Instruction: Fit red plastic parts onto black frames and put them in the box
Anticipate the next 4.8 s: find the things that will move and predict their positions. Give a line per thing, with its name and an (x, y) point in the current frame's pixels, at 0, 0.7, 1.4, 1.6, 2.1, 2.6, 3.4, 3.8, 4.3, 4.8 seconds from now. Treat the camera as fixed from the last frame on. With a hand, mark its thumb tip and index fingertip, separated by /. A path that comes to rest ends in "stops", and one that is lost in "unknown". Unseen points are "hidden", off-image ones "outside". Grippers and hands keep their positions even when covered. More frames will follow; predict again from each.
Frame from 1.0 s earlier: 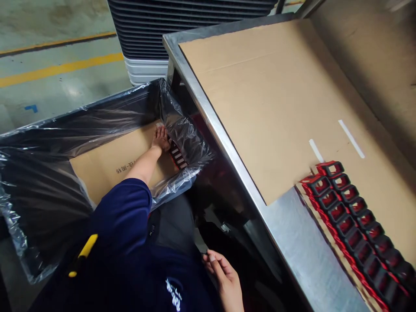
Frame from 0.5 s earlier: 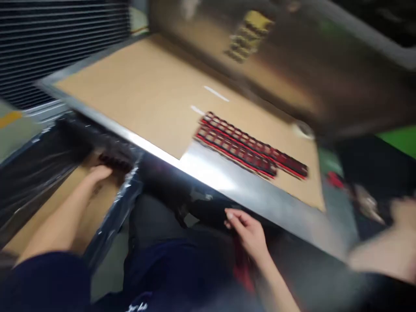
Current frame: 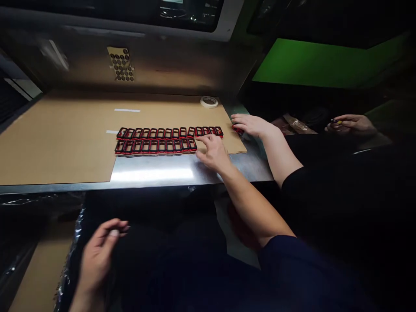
black frame with red part: (192, 146) (178, 195) (174, 230) (175, 232) (174, 236) (173, 236) (169, 236) (169, 238) stops
black frame with red part: (185, 146) (172, 198) (160, 230) (157, 245) (158, 248) (158, 248) (156, 254) (159, 252) (162, 251) (162, 247)
right hand: (198, 149)/(196, 139) (179, 204)/(180, 199) (172, 248)/(165, 211) (173, 251)/(167, 214) (171, 258)/(166, 216) (178, 249)/(172, 220) (175, 252)/(172, 249) (173, 254)/(171, 255) (169, 244)/(173, 229) (172, 251)/(170, 229)

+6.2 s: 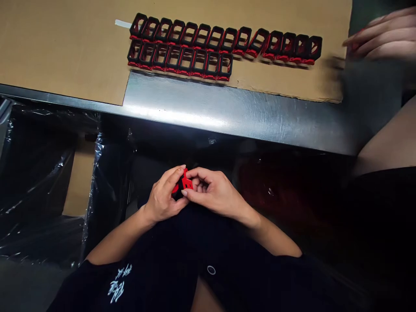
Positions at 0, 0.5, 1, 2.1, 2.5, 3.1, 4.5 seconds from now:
black frame with red part: (186, 183) (181, 183) (185, 192) (185, 194) (185, 194) (184, 193) (176, 188)
black frame with red part: (176, 189) (169, 190) (171, 198) (172, 200) (172, 201) (171, 201) (164, 194)
left hand: (190, 194)/(182, 168) (191, 201)/(176, 167) (190, 198)/(180, 180) (190, 201)/(180, 181) (189, 202)/(181, 181) (189, 201)/(177, 182) (185, 202)/(164, 175)
right hand: (183, 192)/(181, 182) (191, 180)/(189, 179) (186, 189)/(183, 189) (190, 193)/(186, 189) (189, 195)/(186, 191) (187, 189)/(182, 191) (182, 184)/(177, 176)

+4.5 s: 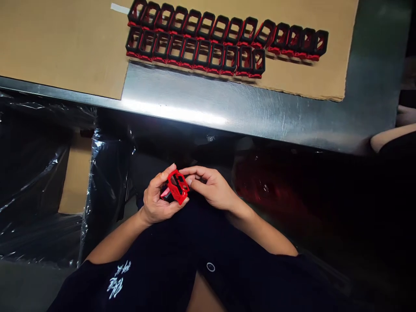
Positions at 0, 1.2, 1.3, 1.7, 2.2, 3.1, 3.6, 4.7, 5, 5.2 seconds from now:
black frame with red part: (178, 186) (88, 138) (89, 138) (86, 137) (68, 137) hidden hidden hidden hidden hidden
black frame with red part: (165, 192) hidden hidden hidden (77, 154) (193, 175) (187, 177) stops
left hand: (187, 200)/(166, 173) (83, 132)/(82, 136) (85, 134)/(84, 137) (86, 136)/(86, 140) (68, 138)/(71, 142) (190, 160)/(192, 157) (184, 164)/(184, 157) (191, 190)/(188, 171) (187, 189)/(188, 170) (181, 186)/(187, 166)
right hand: (184, 182)/(178, 174) (174, 167)/(180, 167) (173, 167)/(179, 167) (172, 169)/(177, 169) (169, 170)/(174, 169) (182, 198)/(187, 156) (179, 203)/(179, 158) (184, 209)/(186, 164) (201, 191)/(192, 184) (190, 193)/(189, 189)

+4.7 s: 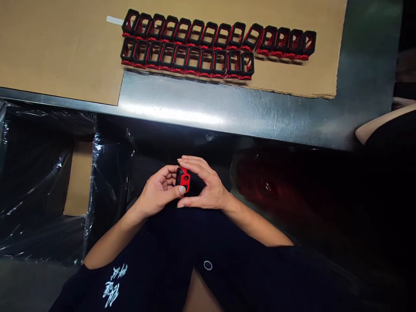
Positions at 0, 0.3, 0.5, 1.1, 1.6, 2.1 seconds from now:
left hand: (186, 189)/(183, 172) (183, 189)/(183, 171) (177, 186)/(182, 167) (185, 194)/(169, 159) (183, 186)/(170, 167) (192, 195)/(161, 158)
right hand: (180, 208)/(180, 165) (194, 190)/(186, 184) (184, 192)/(184, 189) (183, 190)/(178, 188) (176, 187)/(182, 174) (189, 176)/(180, 174)

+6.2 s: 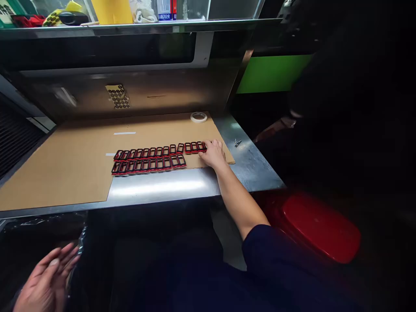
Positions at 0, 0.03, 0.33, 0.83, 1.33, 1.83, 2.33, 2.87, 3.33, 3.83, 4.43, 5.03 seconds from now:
black frame with red part: (209, 145) (209, 145) (212, 147) (168, 205) (165, 226) (177, 228) (174, 234) (169, 236) (162, 238) (161, 241) (164, 251) (150, 246)
black frame with red part: (203, 146) (203, 147) (206, 148) (164, 217) (159, 227) (164, 244) (161, 241) (157, 244) (150, 249) (150, 249) (148, 253) (140, 252)
right hand: (199, 155)/(199, 145) (199, 155)/(199, 146) (207, 152)/(208, 149) (163, 227)/(159, 217) (151, 250)/(158, 203) (166, 251)/(171, 210) (165, 257)/(168, 217) (167, 247)/(168, 246) (163, 255)/(161, 255) (157, 254)/(160, 237) (169, 245)/(164, 243) (163, 232)/(162, 239)

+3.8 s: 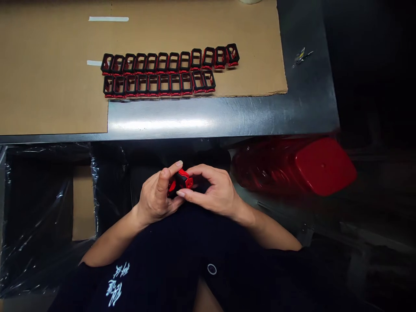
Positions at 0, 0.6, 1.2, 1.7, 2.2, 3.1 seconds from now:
black frame with red part: (185, 180) (189, 190) (170, 183) (175, 192) (176, 196) (177, 196)
black frame with red part: (172, 187) (172, 193) (160, 188) (163, 193) (164, 200) (164, 201)
left hand: (189, 191)/(166, 171) (196, 209)/(168, 167) (182, 200)/(169, 165) (187, 204)/(169, 177) (186, 203)/(170, 184) (187, 206)/(171, 183)
right hand: (180, 192)/(182, 176) (194, 184)/(185, 180) (187, 171)/(183, 177) (177, 191)/(174, 188) (179, 192)/(173, 193) (183, 193)/(173, 196)

